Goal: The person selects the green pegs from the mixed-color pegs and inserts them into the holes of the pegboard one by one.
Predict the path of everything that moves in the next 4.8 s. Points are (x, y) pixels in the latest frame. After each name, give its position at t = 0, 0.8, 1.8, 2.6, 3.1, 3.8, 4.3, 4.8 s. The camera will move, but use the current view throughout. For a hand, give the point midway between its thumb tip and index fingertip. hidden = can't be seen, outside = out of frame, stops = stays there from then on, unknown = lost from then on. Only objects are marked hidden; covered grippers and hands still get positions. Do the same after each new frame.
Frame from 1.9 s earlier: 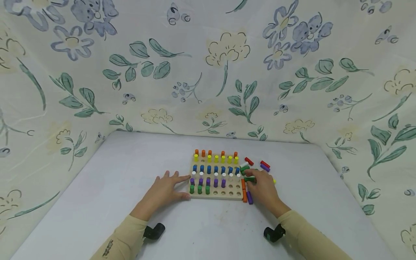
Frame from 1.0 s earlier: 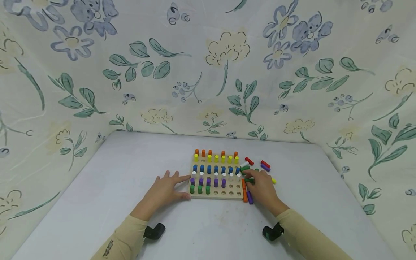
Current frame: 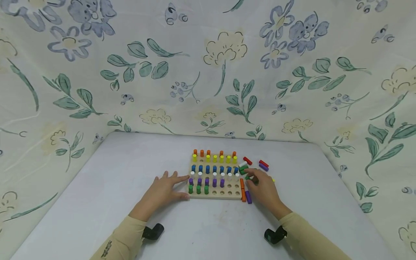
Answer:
green wooden peg: (250, 178) (250, 180) (250, 180) (249, 182) (247, 182) (244, 183) (239, 185) (237, 186)
right hand: (234, 175) (237, 178) (238, 178) (237, 178) (235, 179) (231, 180) (227, 182) (226, 183)

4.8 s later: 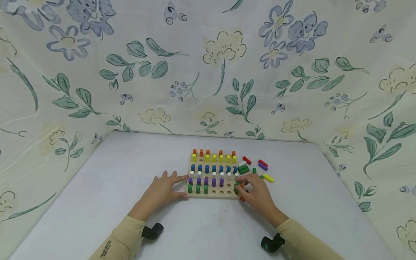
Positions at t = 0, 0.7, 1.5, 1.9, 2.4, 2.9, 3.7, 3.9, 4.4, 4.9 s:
green wooden peg: (237, 186) (231, 187) (223, 187) (218, 188) (215, 189) stops
right hand: (225, 183) (219, 184) (211, 185) (207, 186) (204, 186) (204, 187) (213, 186) (215, 184) (221, 183) (225, 183)

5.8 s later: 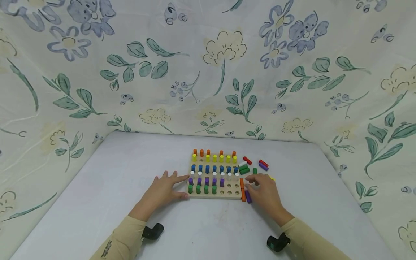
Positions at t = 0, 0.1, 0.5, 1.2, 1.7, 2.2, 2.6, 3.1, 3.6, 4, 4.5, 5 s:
green wooden peg: (259, 179) (259, 179) (259, 179) (259, 179) (260, 178) (257, 181) (255, 183) (254, 184) (255, 180) (254, 182) (253, 183) (250, 183)
right hand: (235, 182) (236, 181) (240, 180) (245, 177) (246, 176) (243, 178) (243, 176) (245, 177) (243, 178) (242, 181) (241, 180) (238, 181)

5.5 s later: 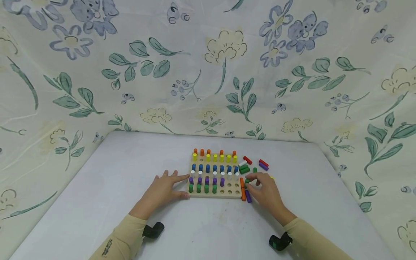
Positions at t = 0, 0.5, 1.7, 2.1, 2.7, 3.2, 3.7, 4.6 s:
green wooden peg: (247, 182) (244, 183) (235, 185) (231, 186) (225, 188) stops
right hand: (235, 180) (232, 181) (223, 182) (219, 183) (215, 185) (213, 186) (214, 186) (219, 184)

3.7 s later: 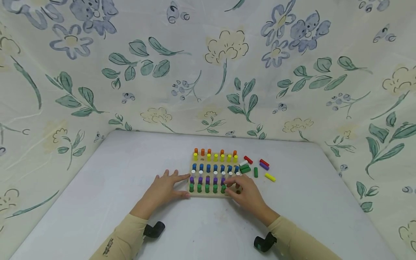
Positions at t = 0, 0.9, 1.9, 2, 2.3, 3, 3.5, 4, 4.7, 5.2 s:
right hand: (215, 186) (220, 184) (228, 181) (230, 181) (234, 178) (241, 173) (243, 172) (244, 168) stops

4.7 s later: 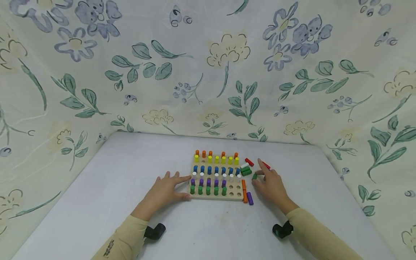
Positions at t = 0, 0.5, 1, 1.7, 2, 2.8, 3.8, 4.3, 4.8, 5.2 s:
green wooden peg: (255, 177) (255, 180) (254, 181) (255, 180) (254, 181) (252, 181) (244, 187) (237, 189) (234, 190) (233, 191)
right hand: (244, 169) (246, 170) (243, 173) (242, 179) (242, 179) (241, 179) (232, 184) (226, 186) (223, 188) (222, 189)

